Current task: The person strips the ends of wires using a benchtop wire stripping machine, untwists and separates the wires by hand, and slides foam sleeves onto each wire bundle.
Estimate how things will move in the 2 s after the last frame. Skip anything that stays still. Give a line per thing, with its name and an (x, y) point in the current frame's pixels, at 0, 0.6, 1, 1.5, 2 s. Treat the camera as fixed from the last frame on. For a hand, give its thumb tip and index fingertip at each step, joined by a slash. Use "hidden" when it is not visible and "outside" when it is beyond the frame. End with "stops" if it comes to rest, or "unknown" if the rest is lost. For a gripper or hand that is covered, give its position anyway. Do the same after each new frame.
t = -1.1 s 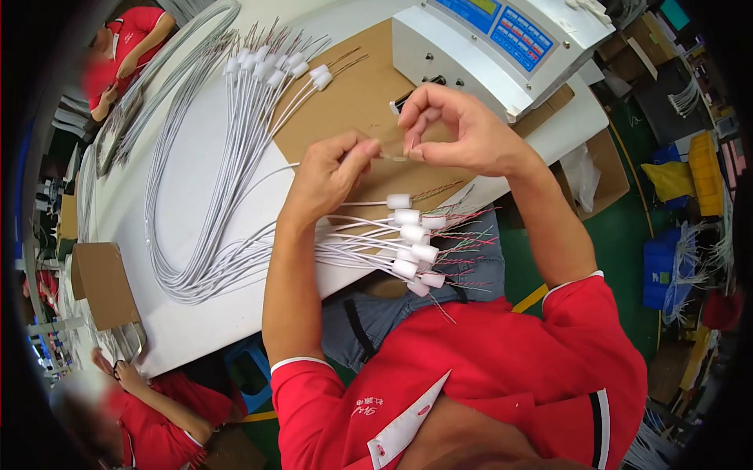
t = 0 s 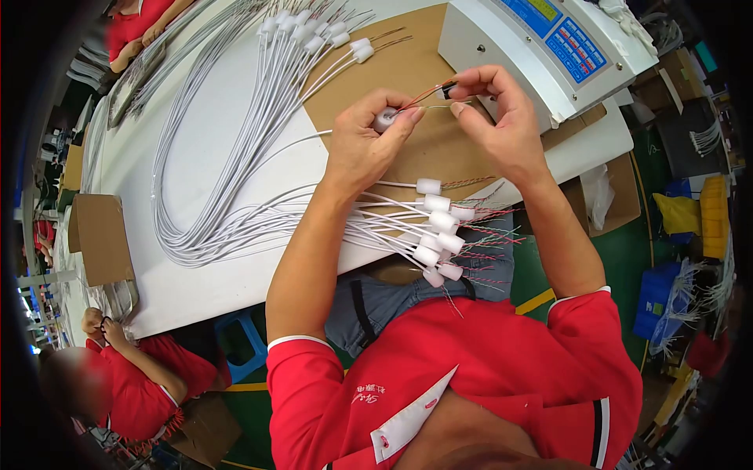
white cable with foam sleeve and thin wire ends: (386, 119) (402, 127) (385, 119) (412, 118) (392, 121)
left hand: (418, 113)/(412, 112) (423, 121)/(419, 113) (417, 111)/(412, 108) (423, 117)/(428, 107) (419, 108)/(417, 104)
right hand: (457, 105)/(461, 77) (431, 115)/(434, 76) (460, 110)/(455, 87) (471, 109)/(473, 103) (487, 94)/(482, 72)

